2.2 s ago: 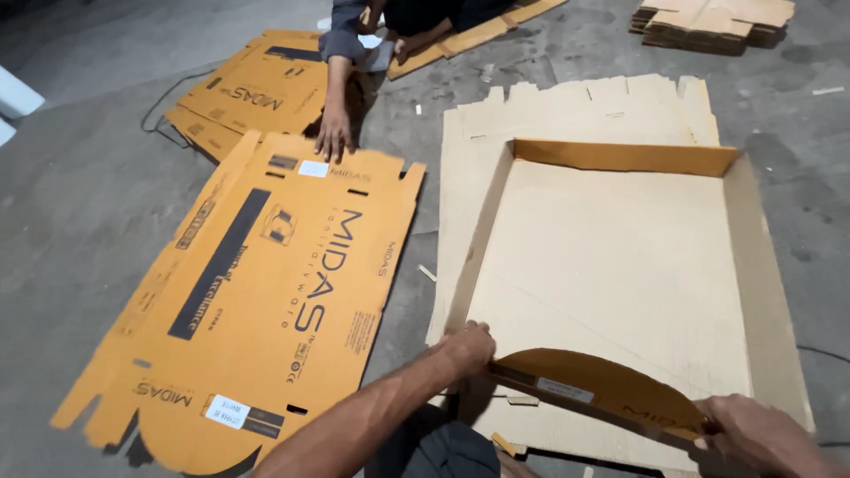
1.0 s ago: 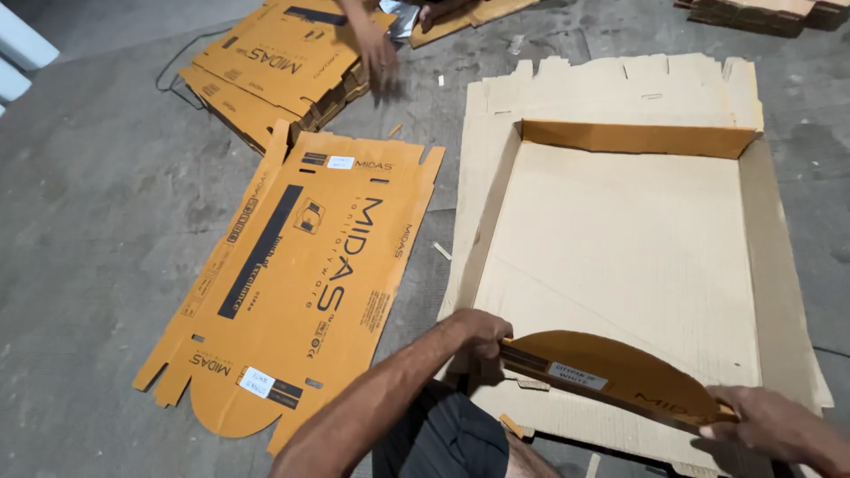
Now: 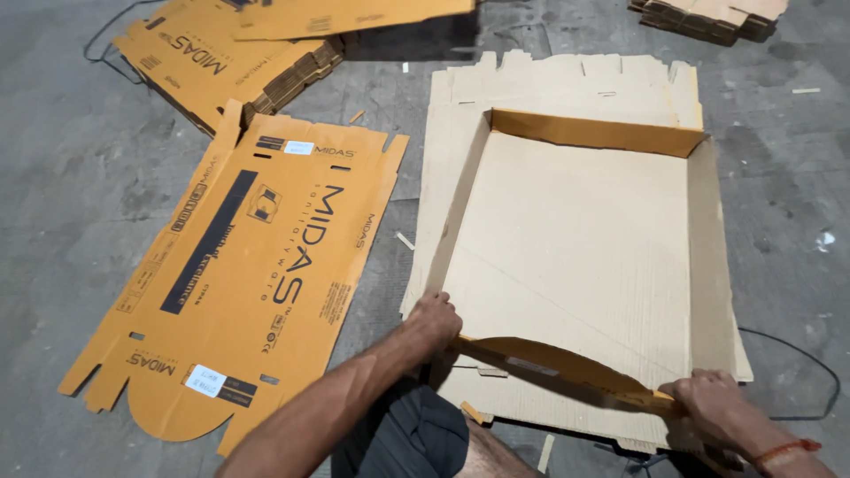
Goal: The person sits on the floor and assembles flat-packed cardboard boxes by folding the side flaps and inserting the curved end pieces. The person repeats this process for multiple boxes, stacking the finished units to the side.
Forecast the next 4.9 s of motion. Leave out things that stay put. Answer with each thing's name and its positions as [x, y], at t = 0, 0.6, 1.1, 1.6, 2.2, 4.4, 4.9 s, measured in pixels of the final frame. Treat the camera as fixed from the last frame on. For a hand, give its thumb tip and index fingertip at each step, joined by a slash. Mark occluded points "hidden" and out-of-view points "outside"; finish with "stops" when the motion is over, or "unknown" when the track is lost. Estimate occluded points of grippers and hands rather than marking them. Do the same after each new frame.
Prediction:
orange cardboard tray box with curved end: [578, 252] [574, 244] [576, 244] [567, 234] [578, 241] hidden hidden
left hand: [441, 351]/[442, 335] [455, 339]/[464, 333] [459, 341]/[466, 333] [465, 341]/[446, 325] [475, 346]/[451, 290] unknown
right hand: [685, 407]/[673, 409] [683, 407]/[669, 400] [679, 412]/[669, 399] [731, 348]/[726, 363] [725, 333]/[732, 364] unknown

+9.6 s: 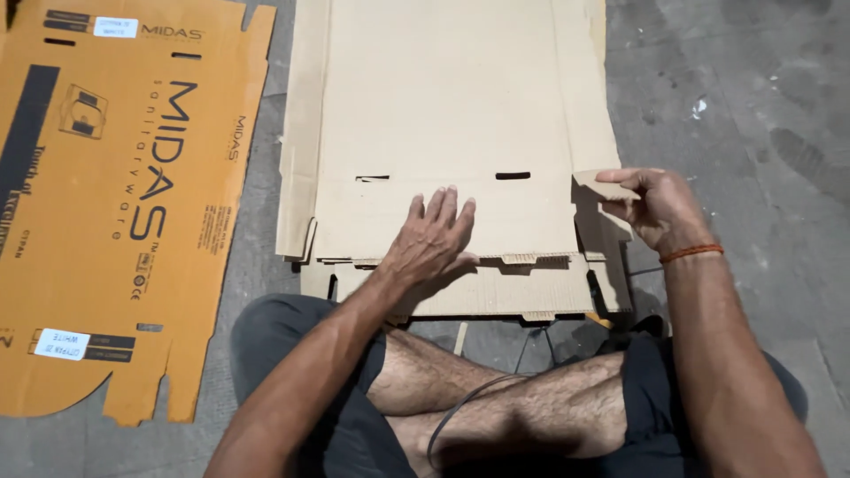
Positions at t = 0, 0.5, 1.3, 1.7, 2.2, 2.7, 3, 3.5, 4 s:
die-cut cardboard box blank, beige inside: [445, 73] [439, 76] [445, 80] [436, 91] [433, 90] [436, 97] [432, 99] [434, 96] [433, 104]
left hand: [480, 262]/[469, 204] [451, 217]/[449, 199] [456, 251]/[471, 237] [452, 252]/[473, 233] [454, 261]/[474, 248] [457, 261]/[475, 248] [456, 260]/[476, 244] [472, 282]/[477, 244] [271, 199]/[253, 199]
right hand: [631, 180]/[605, 178] [614, 184]/[592, 186] [591, 206]/[581, 195] [596, 196]/[585, 179] [583, 197]/[570, 186] [573, 203]/[569, 193] [560, 202]/[565, 196] [562, 202]/[558, 194] [561, 207]/[559, 200]

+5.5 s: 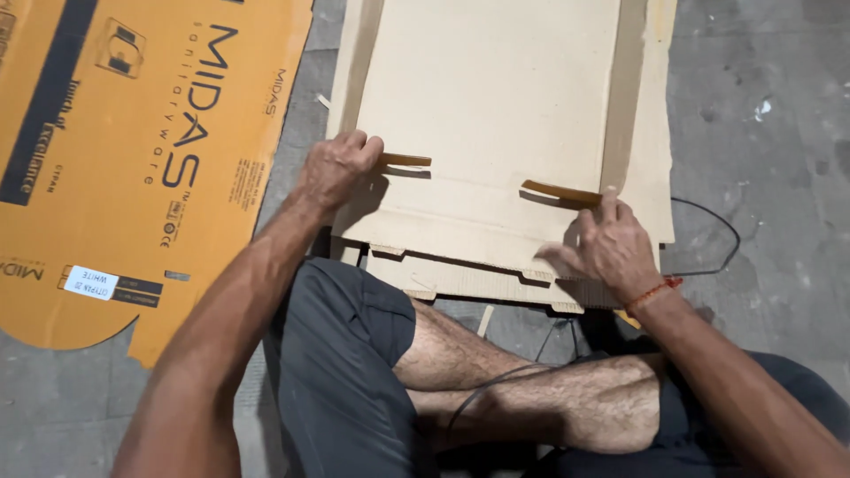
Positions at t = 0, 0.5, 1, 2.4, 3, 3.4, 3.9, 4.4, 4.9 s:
die-cut cardboard box blank, beige inside: [494, 80] [489, 62] [513, 82] [484, 84] [491, 88] [494, 85] [487, 98] [484, 106] [480, 106]
left hand: [367, 152]/[365, 150] [377, 183]/[379, 170] unknown
right hand: [561, 245]/[595, 217] [559, 227]/[586, 205] [589, 237]/[583, 217] [523, 259]/[542, 237] [517, 252]/[548, 238] [524, 251]/[548, 241] [527, 251]/[544, 239] [532, 246]/[520, 236] [539, 255]/[539, 243]

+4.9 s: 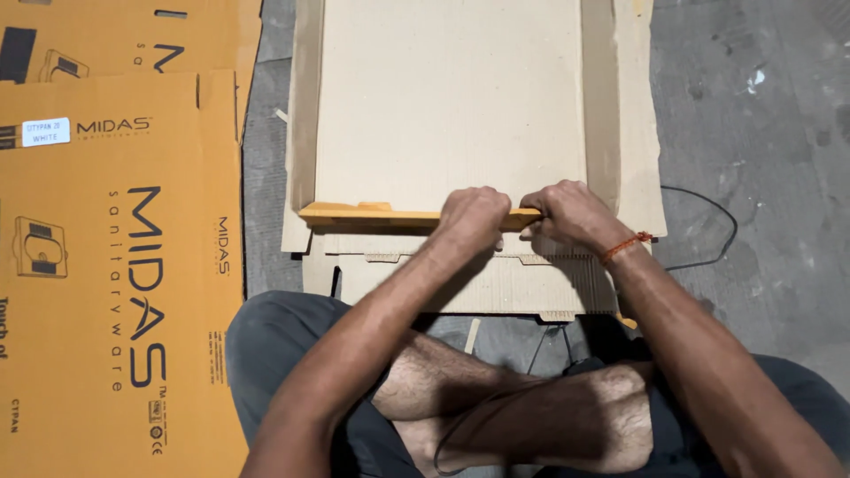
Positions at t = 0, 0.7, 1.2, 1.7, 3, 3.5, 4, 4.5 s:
die-cut cardboard box blank, beige inside: [454, 80] [460, 80] [459, 76] [456, 81] [451, 72] [469, 80] [500, 63] [521, 50]
flat orange MIDAS printed cardboard sheet: [100, 295] [100, 295] [100, 295] [100, 295] [100, 295] [100, 295] [100, 295] [124, 236]
left hand: [492, 231]/[487, 223] [444, 240]/[430, 231] [439, 237]/[411, 223] [448, 235]/[423, 228] [368, 233]/[365, 218] [382, 256]/[361, 237] [144, 385]/[112, 394] [66, 471]/[63, 475]
right hand: [527, 234]/[527, 221] [548, 247]/[556, 218] [489, 245]/[499, 219] [478, 235]/[488, 224] [538, 240]/[527, 225] [565, 248]/[559, 245] unknown

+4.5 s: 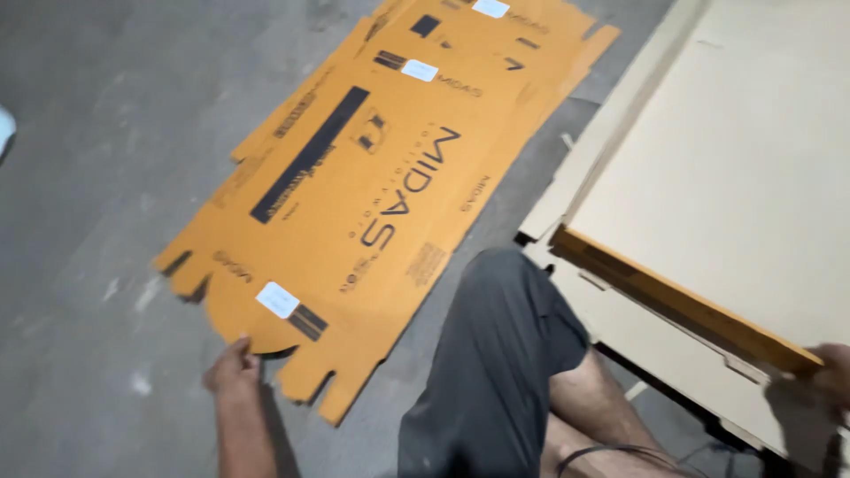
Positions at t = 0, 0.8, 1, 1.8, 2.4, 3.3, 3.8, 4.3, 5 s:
die-cut cardboard box blank, beige inside: [757, 166] [754, 166] [756, 163] [737, 176] outside [824, 183] [825, 191] [814, 182] [778, 172]
flat orange MIDAS printed cardboard sheet: [365, 186] [410, 93] [412, 92] [403, 121] stops
left hand: [239, 333]/[234, 335] [308, 217]/[294, 213] [313, 220]/[300, 221] [693, 343]/[690, 323] [762, 280]/[742, 216] [627, 109]/[628, 93] [618, 116]/[624, 108] [549, 226]/[580, 224] [596, 207]/[595, 205]
right hand: [799, 362]/[789, 348] [826, 378]/[810, 361] [820, 380]/[806, 362] outside outside [805, 300]/outside [834, 327]/outside outside outside

